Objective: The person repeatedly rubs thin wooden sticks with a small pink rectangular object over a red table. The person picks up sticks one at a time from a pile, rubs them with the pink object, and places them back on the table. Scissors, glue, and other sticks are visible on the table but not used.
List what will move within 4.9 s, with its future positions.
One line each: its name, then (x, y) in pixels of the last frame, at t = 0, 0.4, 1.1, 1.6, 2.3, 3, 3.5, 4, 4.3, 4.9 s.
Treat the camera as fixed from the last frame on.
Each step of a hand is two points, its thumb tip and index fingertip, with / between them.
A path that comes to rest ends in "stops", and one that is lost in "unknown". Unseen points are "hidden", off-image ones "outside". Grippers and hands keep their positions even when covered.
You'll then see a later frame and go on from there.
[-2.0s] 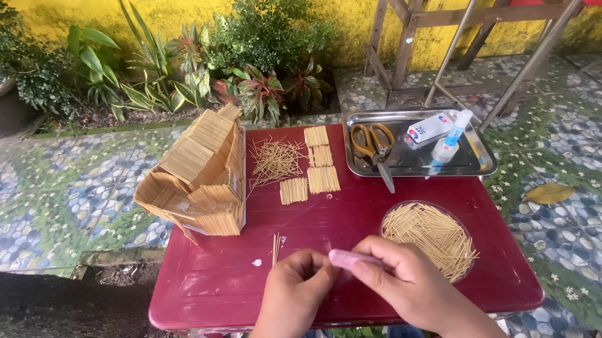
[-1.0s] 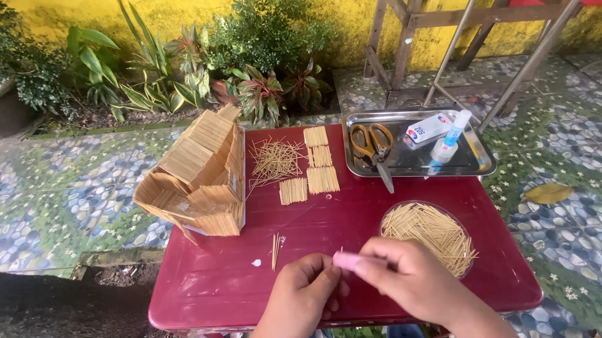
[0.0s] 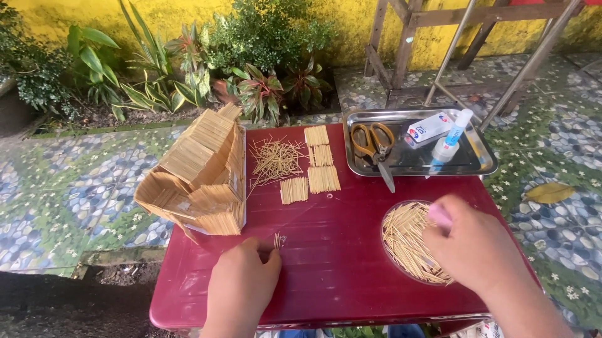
small pink sanding block: (439, 216) (432, 239) (390, 248) (365, 251) (365, 254) (367, 243) (355, 269) (363, 273) (369, 250) (377, 240)
thin wooden toothpick: hidden hidden (361, 246) (337, 255) (346, 267) (340, 261) (337, 268) (343, 264) stops
left hand: (275, 254)/(274, 258) (280, 255)/(276, 254) (343, 264)/(347, 254) (339, 263)/(342, 263) (347, 274)/(349, 282) (337, 268)/(346, 277) (340, 265)/(338, 272) (354, 280)/(349, 278) (350, 277)/(350, 281) (345, 275)/(350, 283)
right hand: (432, 231)/(434, 230) (428, 245)/(449, 263) (373, 255)/(375, 270) (358, 259)/(347, 264) (354, 261)/(353, 271) (354, 250)/(349, 260) (343, 272)/(342, 293) (349, 276)/(379, 297) (359, 255)/(360, 254) (364, 249)/(376, 275)

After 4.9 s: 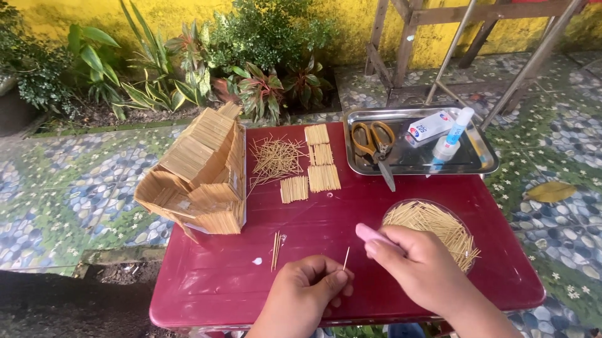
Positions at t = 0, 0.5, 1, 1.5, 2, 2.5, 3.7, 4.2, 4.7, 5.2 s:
small pink sanding block: (376, 238) (363, 268) (431, 218) (428, 237) (399, 239) (362, 258) (376, 237) (376, 231) (352, 264) (368, 244)
thin wooden toothpick: (345, 262) (346, 262) (270, 247) (274, 247) hidden hidden hidden hidden hidden hidden
thin wooden toothpick: hidden hidden hidden hidden (368, 237) (339, 254) (344, 261) (351, 267) (340, 257) (348, 265)
left hand: (344, 274)/(349, 282) (343, 271)/(351, 282) (268, 257)/(270, 257) (280, 253)/(272, 251) (340, 265)/(343, 255) (346, 265)/(351, 267) (343, 270)/(354, 282) (347, 273)/(349, 285) (347, 268)/(348, 275) (353, 279)/(353, 284)
right hand: (363, 248)/(376, 275) (351, 267)/(356, 291) (422, 229)/(433, 249) (429, 251)/(444, 262) (382, 248)/(407, 267) (355, 257)/(357, 277) (359, 239)/(372, 269) (374, 234)/(357, 244) (345, 265)/(359, 289) (363, 248)/(350, 250)

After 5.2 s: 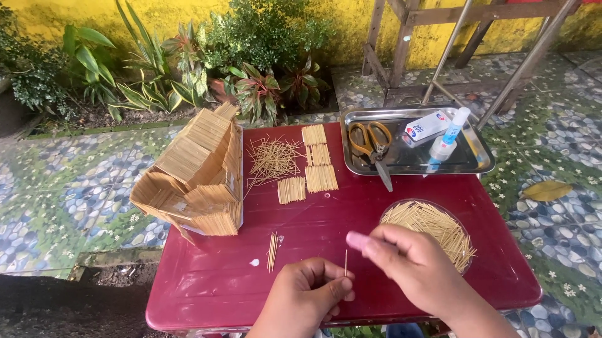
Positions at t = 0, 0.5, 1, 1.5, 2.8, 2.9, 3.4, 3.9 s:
small pink sanding block: (367, 244) (357, 263) (384, 225) (435, 212) (428, 234) (422, 231) (361, 254) (372, 241)
thin wooden toothpick: (346, 266) (344, 264) (317, 255) (271, 247) hidden hidden hidden hidden
thin wooden toothpick: hidden hidden hidden hidden hidden hidden (330, 248) (344, 258)
left hand: (351, 279)/(351, 285) (344, 277)/(354, 284) (313, 267)/(327, 275) (275, 255)/(270, 256) (316, 260)/(319, 257) (324, 262)/(326, 256) (338, 262)/(341, 265) (345, 273)/(343, 280)
right hand: (361, 249)/(348, 251) (348, 259)/(350, 278) (379, 235)/(378, 242) (432, 227)/(428, 231) (425, 240)/(448, 258) (410, 238)/(433, 258) (356, 258)/(362, 277) (361, 243)/(373, 271)

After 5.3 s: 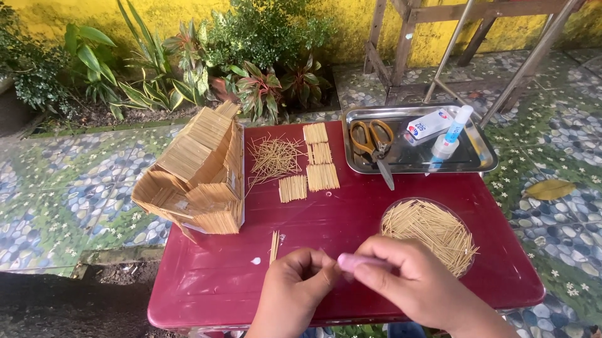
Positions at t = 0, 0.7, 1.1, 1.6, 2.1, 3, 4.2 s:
small pink sanding block: (360, 263) (372, 241) (367, 251) (364, 245) (407, 219) (430, 234) (358, 270)
thin wooden toothpick: (332, 262) (344, 265) (342, 264) (341, 261) (278, 240) hidden hidden
left hand: (338, 265)/(337, 274) (348, 279)/(347, 281) (344, 273)/(348, 283) (337, 270)/(350, 280) (280, 253)/(279, 249) (307, 256)/(307, 250) (347, 268)/(343, 279)
right hand: (349, 266)/(343, 274) (358, 247)/(351, 255) (354, 255)/(364, 277) (352, 248)/(358, 273) (400, 227)/(393, 226) (429, 241)/(444, 257) (351, 268)/(366, 293)

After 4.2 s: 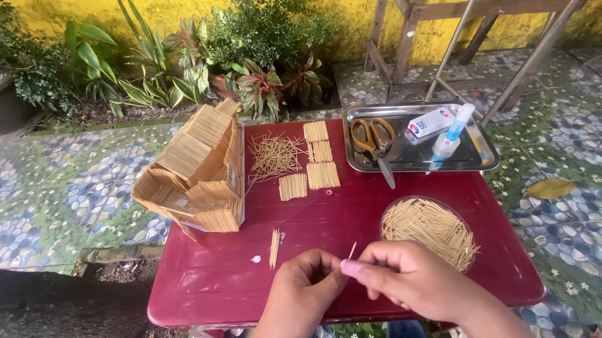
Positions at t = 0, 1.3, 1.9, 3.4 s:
small pink sanding block: (357, 269) (372, 231) (351, 259) (370, 237)
thin wooden toothpick: (349, 257) (343, 258) (334, 261) (341, 264)
left hand: (346, 268)/(342, 278) (339, 269)/(338, 283) (336, 259)/(335, 271) (338, 272)/(348, 278)
right hand: (351, 267)/(366, 292) (360, 233)/(366, 256) (343, 259)/(352, 286) (361, 240)/(363, 259)

